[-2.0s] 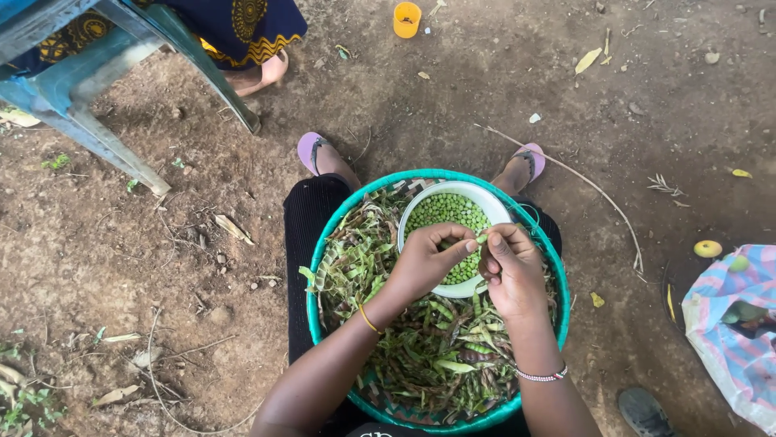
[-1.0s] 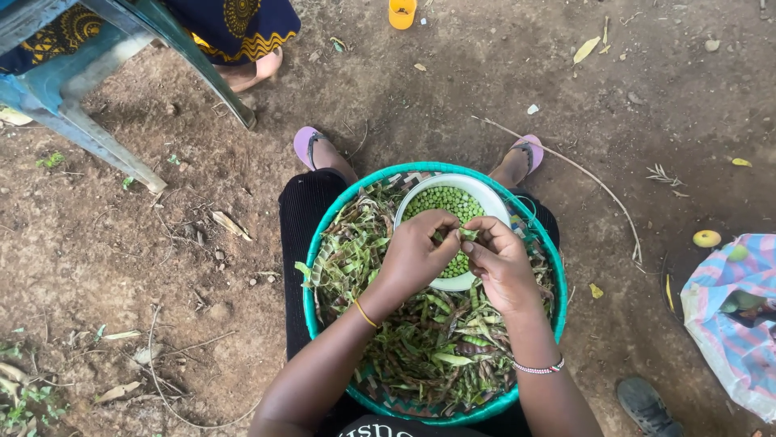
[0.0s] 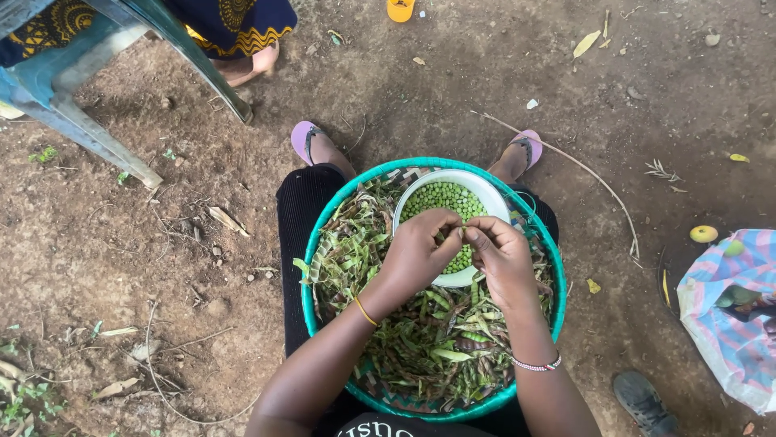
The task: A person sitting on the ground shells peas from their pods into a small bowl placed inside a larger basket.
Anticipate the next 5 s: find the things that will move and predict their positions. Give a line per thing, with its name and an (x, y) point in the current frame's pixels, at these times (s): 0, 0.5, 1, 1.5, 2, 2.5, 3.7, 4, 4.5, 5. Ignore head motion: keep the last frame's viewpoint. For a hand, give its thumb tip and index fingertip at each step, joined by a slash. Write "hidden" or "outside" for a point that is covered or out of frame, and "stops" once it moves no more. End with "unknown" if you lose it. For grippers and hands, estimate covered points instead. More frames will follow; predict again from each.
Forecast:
green pea pod: (463, 227) (458, 223) (460, 224) (466, 220) (493, 223) (495, 226) (471, 223) stops
left hand: (456, 230)/(462, 228) (445, 216)/(448, 220) (446, 216)/(454, 217) (448, 219)/(454, 218) (448, 221)/(457, 220) (451, 221)/(458, 221) stops
right hand: (468, 229)/(463, 227) (452, 247)/(453, 234) (454, 241)/(454, 230) (483, 220)/(467, 217) (514, 214)/(494, 216) (517, 214)/(496, 220) (468, 248)/(492, 228) (477, 232)/(496, 227) (486, 229)/(500, 218) (486, 234)/(491, 210)

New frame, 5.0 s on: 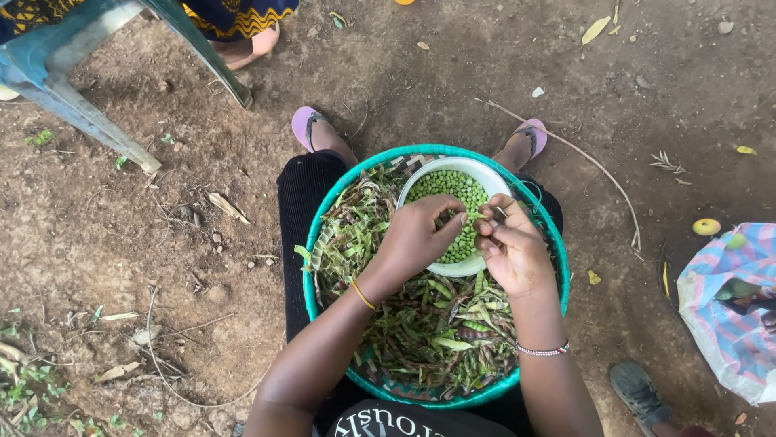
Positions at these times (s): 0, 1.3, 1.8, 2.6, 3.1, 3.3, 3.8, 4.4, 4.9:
green pea pod: (477, 216) hidden hidden (462, 197) (462, 206) (464, 203) (463, 193) hidden hidden
left hand: (458, 212)/(464, 208) (415, 164)/(431, 179) (395, 152)/(446, 162) (452, 197)/(454, 195) (453, 204)/(458, 207) (455, 202)/(462, 206) (457, 194)/(460, 183) (460, 239)/(466, 238) (472, 254)/(467, 244)
right hand: (489, 223)/(494, 199) (435, 212)/(440, 207) (455, 209)/(451, 211) (469, 196)/(467, 195) (469, 203)/(462, 203) (471, 199)/(465, 199) (464, 193)/(467, 191) (493, 183)/(478, 185) (546, 180)/(513, 177)

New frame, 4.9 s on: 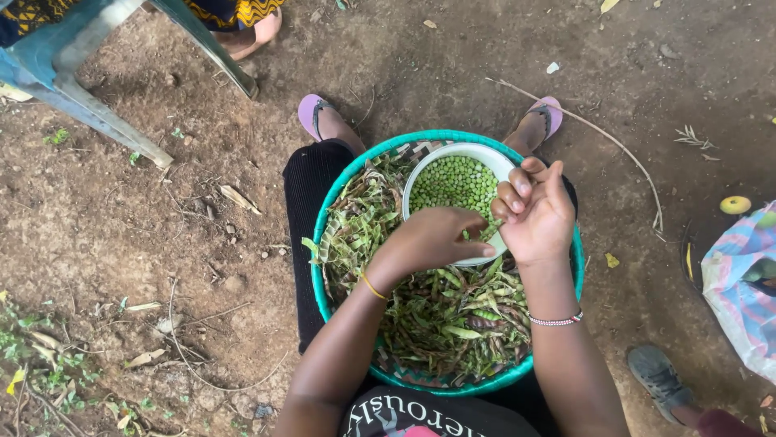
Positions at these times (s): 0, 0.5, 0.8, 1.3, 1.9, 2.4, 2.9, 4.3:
green pea pod: hidden (482, 190) (502, 199) (514, 201) (487, 191) (493, 209) (486, 187) (472, 194)
left hand: (485, 245)/(480, 234) (477, 207)/(470, 227) (486, 208)/(486, 231) (493, 204)/(505, 235) (482, 189)/(484, 196) (484, 201)/(489, 215) (473, 184)/(480, 197) (455, 183)/(473, 191)
right hand: (564, 165)/(528, 163) (485, 186)/(472, 185) (506, 194)/(491, 202) (521, 198)/(505, 201) (502, 177)/(489, 186) (511, 191)/(496, 200) (487, 189)/(485, 189) (479, 190)/(477, 188)

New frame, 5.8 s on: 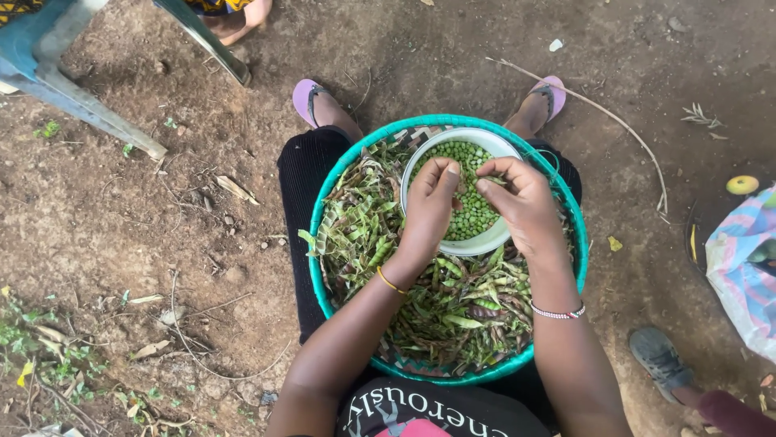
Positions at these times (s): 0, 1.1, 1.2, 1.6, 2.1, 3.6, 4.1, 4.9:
left hand: (451, 166)/(464, 172) (481, 184)/(487, 189) (482, 184)/(486, 186) (471, 174)/(478, 180) (479, 179)/(480, 180) (469, 170)/(475, 174) (476, 176)/(471, 167) (471, 166)/(476, 180)
right hand: (478, 185)/(477, 174) (496, 170)/(489, 174) (498, 171)/(490, 174) (484, 188)/(488, 170) (490, 174)/(485, 164) (494, 169)/(488, 170) (492, 168)/(486, 169) (486, 177)/(478, 176)

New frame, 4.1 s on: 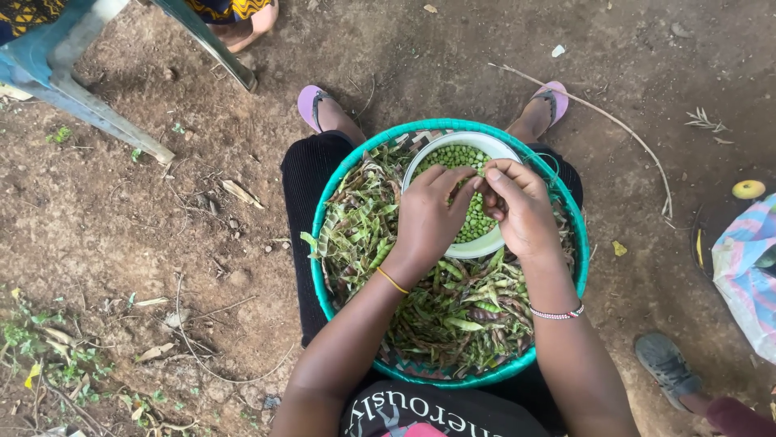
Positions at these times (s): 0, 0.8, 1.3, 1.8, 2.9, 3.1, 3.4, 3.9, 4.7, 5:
left hand: (475, 179)/(470, 170) (470, 169)/(476, 183) (464, 172)/(473, 189) (467, 171)/(469, 187) (454, 170)/(442, 168) (472, 173)/(477, 181) (478, 184)/(485, 184) (478, 182)/(479, 178) (465, 174)/(473, 179) (457, 168)/(471, 176)
right hand: (492, 170)/(486, 172) (486, 180)/(478, 178) (482, 181)/(478, 177) (488, 173)/(483, 172) (487, 186)/(492, 175) (488, 186)/(489, 173) (498, 171)/(494, 158) (494, 174)/(488, 173) (479, 183)/(480, 172) (475, 189)/(479, 172)

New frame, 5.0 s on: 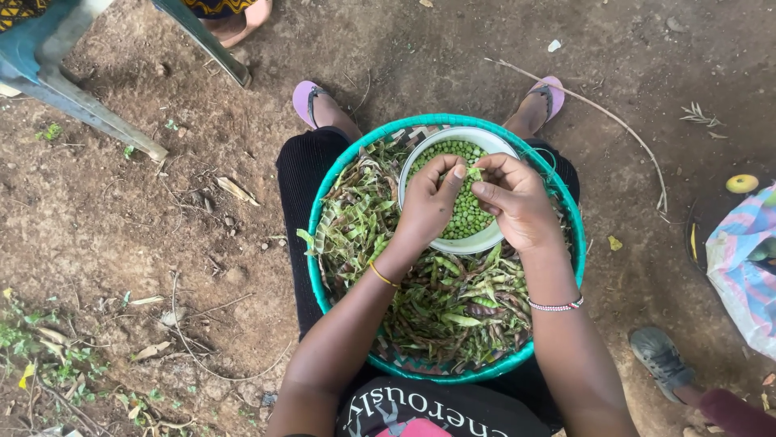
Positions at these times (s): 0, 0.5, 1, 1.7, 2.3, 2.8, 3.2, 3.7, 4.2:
purple-mottled pea pod: hidden hidden hidden (501, 169) (485, 174) (496, 186) (498, 185) (493, 176) (486, 173)
left hand: (455, 164)/(469, 171) (464, 169)/(471, 172) (468, 168)/(467, 180) (486, 184)/(486, 181) (483, 186)/(478, 187) (487, 191)/(494, 197) (486, 187)/(498, 198) (473, 171)/(486, 174) (475, 175)/(485, 173)
right hand: (472, 185)/(477, 168) (484, 174)/(478, 170) (458, 201)/(468, 177) (514, 164)/(520, 145) (492, 167)/(484, 168) (505, 172)/(496, 180) (508, 172)/(496, 176) (507, 168)/(496, 165) (493, 173)/(489, 169)

